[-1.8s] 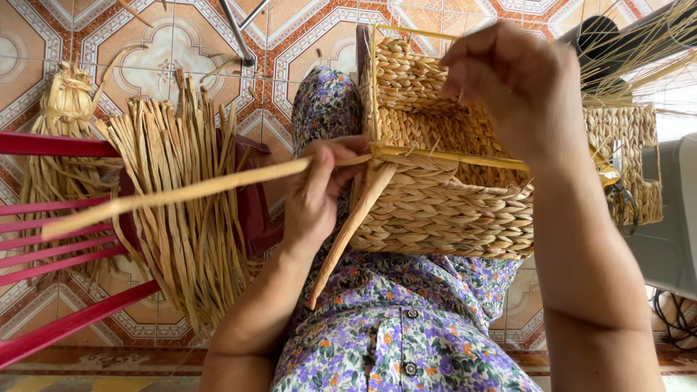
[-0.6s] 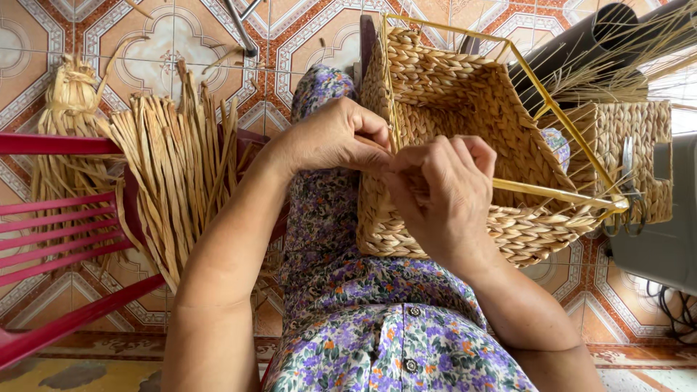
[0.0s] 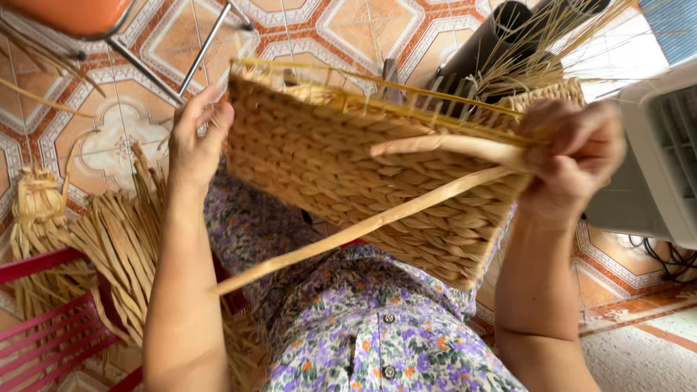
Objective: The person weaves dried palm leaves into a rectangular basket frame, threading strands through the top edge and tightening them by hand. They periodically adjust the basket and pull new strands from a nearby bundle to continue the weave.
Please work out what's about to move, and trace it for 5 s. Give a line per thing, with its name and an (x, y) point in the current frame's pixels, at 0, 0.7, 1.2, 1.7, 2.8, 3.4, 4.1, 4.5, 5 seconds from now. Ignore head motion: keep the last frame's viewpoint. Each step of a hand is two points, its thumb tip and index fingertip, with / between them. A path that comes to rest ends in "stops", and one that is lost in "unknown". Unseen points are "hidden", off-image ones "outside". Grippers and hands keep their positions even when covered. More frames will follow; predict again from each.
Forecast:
woven basket with yellow wire frame: (365, 169) (350, 158) (336, 154) (331, 151) (331, 150) (327, 153) (326, 151) (331, 148) (326, 153)
long dried palm strand: (365, 226) (430, 223) (382, 203) (358, 231) (396, 228) (401, 221) (399, 217) (406, 156) (415, 75)
short dried palm strand: (446, 146) (447, 152) (422, 140) hidden (401, 138) (418, 133) (416, 135) hidden hidden
left hand: (228, 111)/(215, 91) (248, 177)/(225, 166) (375, 164)/(381, 148) (449, 125)/(443, 128) (444, 144)/(437, 123) (403, 135)/(401, 134) (394, 140)/(390, 144) (430, 151)/(447, 113) (411, 101)/(425, 103)
right hand: (542, 142)/(563, 147) (486, 137)/(483, 130) (458, 128)/(463, 117) (460, 126)/(458, 121) (451, 125)/(450, 119) (451, 127)/(459, 127) (453, 122)/(461, 122) (468, 116)/(463, 113) (442, 119)/(450, 117)

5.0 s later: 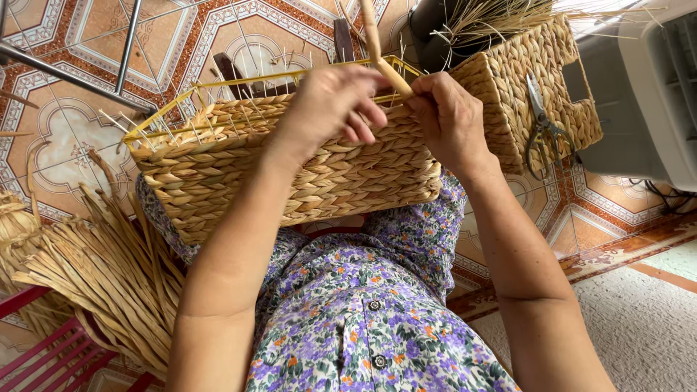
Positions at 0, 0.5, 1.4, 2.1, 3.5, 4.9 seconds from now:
long dried palm strand: (375, 46) (424, 43) (458, 42) (340, 128) (397, 97) (375, 174)
left hand: (372, 81)/(390, 79) (407, 109)/(410, 99) (409, 115)/(402, 113) (420, 125)/(419, 111) (377, 120)/(371, 117) (354, 131)/(345, 126)
right hand: (413, 93)/(421, 90) (422, 91)/(428, 89) (430, 89)/(432, 89) (417, 95)/(417, 94) (407, 99)/(414, 96) (454, 94)/(449, 83)

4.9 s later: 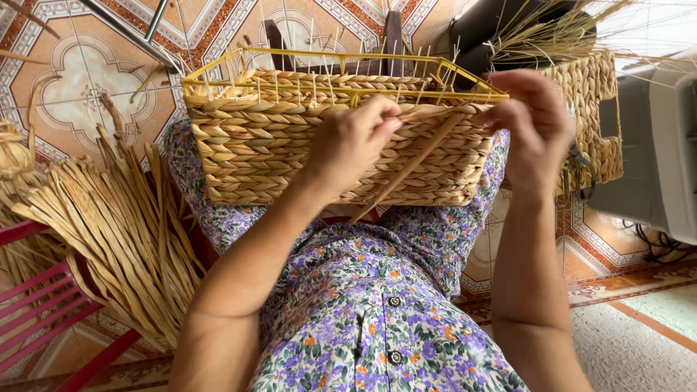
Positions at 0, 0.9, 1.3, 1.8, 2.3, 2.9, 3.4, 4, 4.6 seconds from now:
woven basket with yellow wire frame: (340, 133) (330, 143) (330, 143) (330, 143) (330, 143) (327, 130) stops
long dried palm strand: (412, 166) (412, 166) (412, 166) (412, 166) (412, 166) (412, 166) (412, 166) (402, 120) (392, 71)
long dried palm strand: hidden hidden (119, 157) (94, 159) (193, 140) (234, 154) (247, 151) (246, 185) (204, 214)
left hand: (398, 117)/(390, 110) (171, 226)/(163, 225) (118, 210)/(119, 209) (72, 213)/(69, 206) (341, 194)/(346, 160) (437, 112)/(437, 101) (433, 112)/(426, 103) (411, 126)/(421, 109) (429, 96)/(428, 90)
right hand: (506, 97)/(504, 85) (527, 135)/(513, 144) (491, 136)/(484, 135) (393, 162)/(388, 153) (384, 175)/(389, 174) (454, 110)/(464, 107) (441, 125)/(448, 125) (463, 90)/(464, 90) (438, 99)/(444, 96)

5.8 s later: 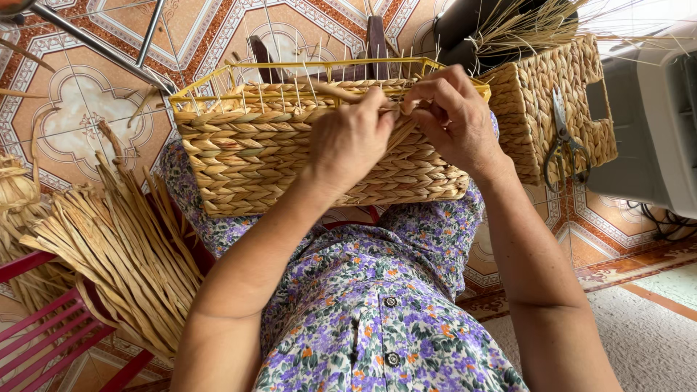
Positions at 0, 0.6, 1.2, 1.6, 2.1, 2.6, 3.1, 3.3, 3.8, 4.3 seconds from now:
long dried palm strand: (343, 95) (372, 136) (315, 142) (297, 126) (336, 128) (375, 130) (362, 94) (377, 89) (333, 113) (321, 112)
long dried palm strand: (397, 136) (375, 169) (297, 143) (237, 123) (225, 199) (233, 137) (216, 184) (229, 183) (242, 237) hidden
left hand: (389, 112)/(380, 116) (339, 154)/(330, 161) (393, 109)/(397, 102) (408, 129)/(385, 126) (409, 118)/(407, 113) (357, 125)/(344, 109) (372, 117)/(349, 108) (386, 109)/(380, 94) (369, 118)/(359, 106) (359, 147)/(359, 108)
right hand: (416, 106)/(412, 100) (428, 93)/(437, 94) (434, 96)/(429, 87) (413, 97)/(419, 91) (406, 97)/(406, 92) (402, 93)/(406, 93) (387, 94)/(391, 92) (396, 96)/(398, 93) (392, 105)/(383, 103) (406, 85)/(404, 81)

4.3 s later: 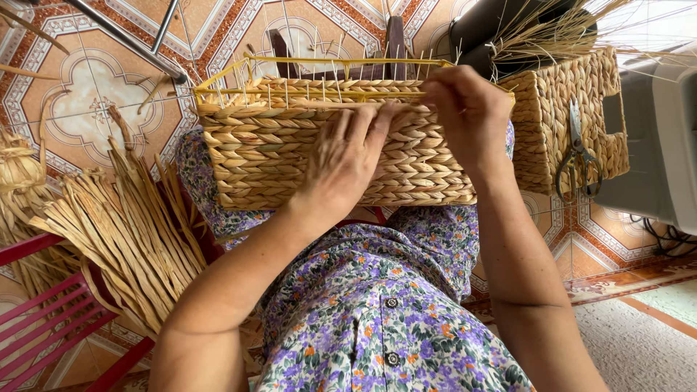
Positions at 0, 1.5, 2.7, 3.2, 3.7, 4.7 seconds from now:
long dried palm strand: hidden (241, 128) (233, 155) (226, 156) (233, 159) (337, 153)
left hand: (379, 143)/(384, 104) (365, 126)/(368, 108) (379, 111)/(375, 102) (356, 106)/(349, 97) (371, 112)/(356, 108) (295, 199)/(287, 194)
right hand: (430, 84)/(429, 80) (405, 100)/(406, 90) (402, 55)/(391, 48) (383, 96)/(376, 93) (376, 97)/(368, 93) (432, 119)/(426, 111)

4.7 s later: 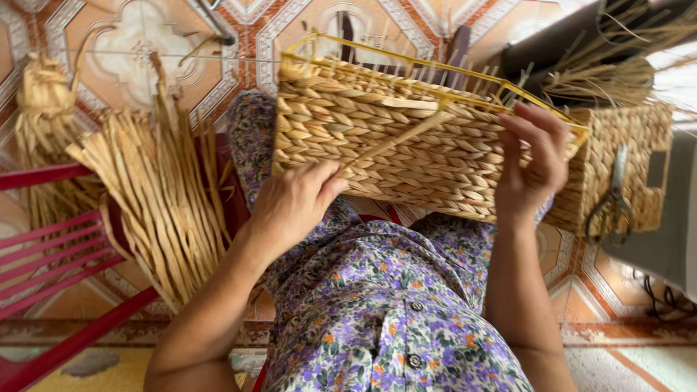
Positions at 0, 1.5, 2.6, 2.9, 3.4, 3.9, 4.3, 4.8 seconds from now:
woven basket with yellow wire frame: (419, 131) (419, 131) (446, 131) stops
long dried palm strand: (390, 144) (372, 155) (293, 181) (307, 139) (311, 146) (312, 146) (306, 146) (293, 155)
long dried palm strand: hidden (134, 167) (310, 129) (343, 127) (333, 132) (334, 136) (328, 134) (313, 139)
left hand: (344, 180)/(334, 173) (162, 181)/(157, 182) (456, 114)/(455, 101) (460, 100)/(449, 100) (460, 90)/(450, 91) (462, 99)/(459, 98) (445, 97)/(440, 94) (429, 98)/(417, 97)
right hand: (503, 130)/(503, 121) (496, 158)/(498, 157) (491, 113)/(492, 104) (480, 113)/(484, 105) (481, 111)/(485, 106) (485, 108)/(492, 98) (476, 104)/(485, 105) (482, 112)/(483, 112)

